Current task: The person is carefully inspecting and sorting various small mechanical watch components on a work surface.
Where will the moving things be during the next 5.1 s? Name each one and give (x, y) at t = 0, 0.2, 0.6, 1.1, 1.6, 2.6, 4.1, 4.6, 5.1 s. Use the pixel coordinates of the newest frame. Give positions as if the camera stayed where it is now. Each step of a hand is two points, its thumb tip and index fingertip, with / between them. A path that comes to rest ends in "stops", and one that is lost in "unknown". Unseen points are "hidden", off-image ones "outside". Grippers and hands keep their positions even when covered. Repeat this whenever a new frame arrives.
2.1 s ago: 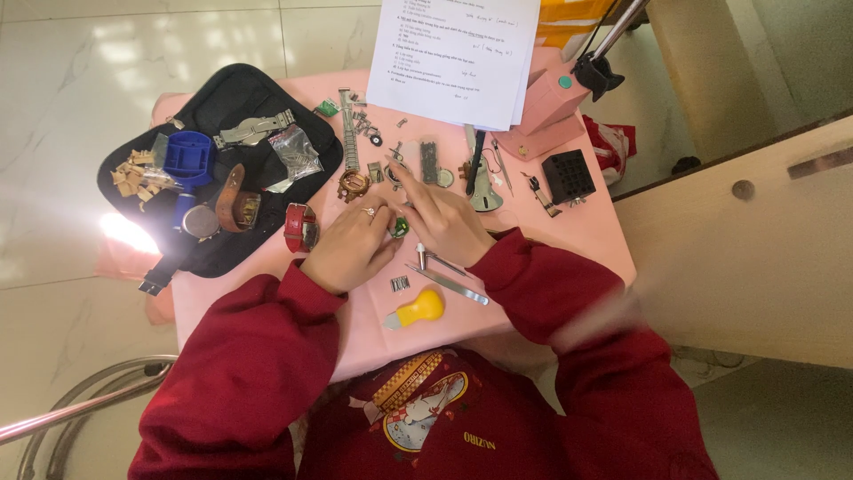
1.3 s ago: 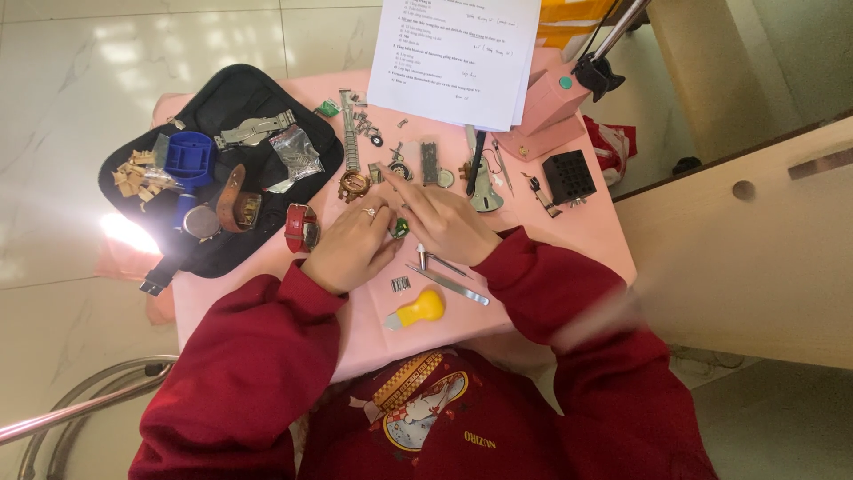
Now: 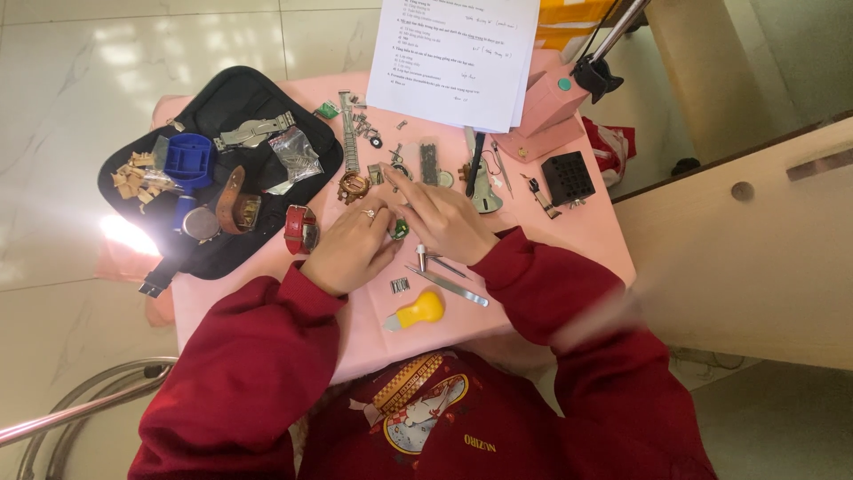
right hand: (398, 204)/(384, 170) (402, 205)/(385, 175) (398, 205)/(376, 174) (400, 205)/(390, 181) (401, 205)/(392, 187) (402, 203)/(395, 196) (406, 202)/(390, 189) (405, 201)/(396, 180) (408, 203)/(396, 185)

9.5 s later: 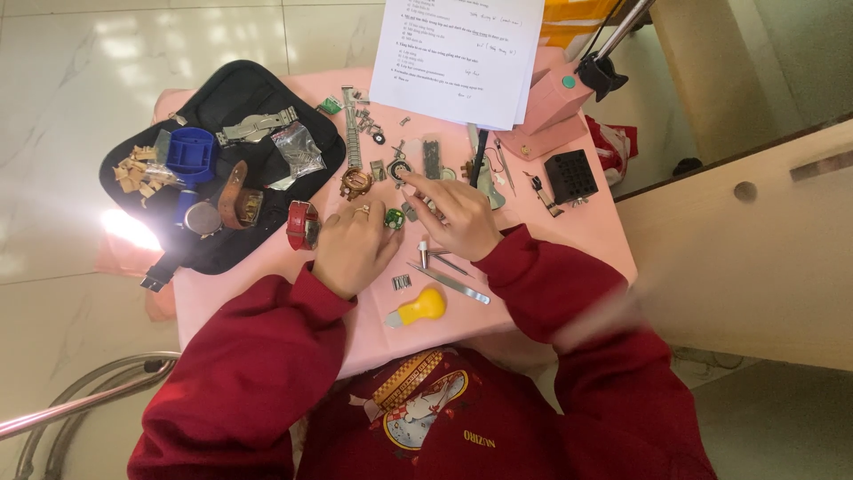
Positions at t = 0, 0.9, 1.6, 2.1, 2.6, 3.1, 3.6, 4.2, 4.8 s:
right hand: (411, 193)/(401, 178) (412, 194)/(402, 180) (413, 194)/(401, 178) (415, 194)/(404, 177) (409, 201)/(399, 188) (410, 202)/(400, 189) (407, 202)/(401, 188) (405, 204)/(394, 188) (399, 205)/(388, 192)

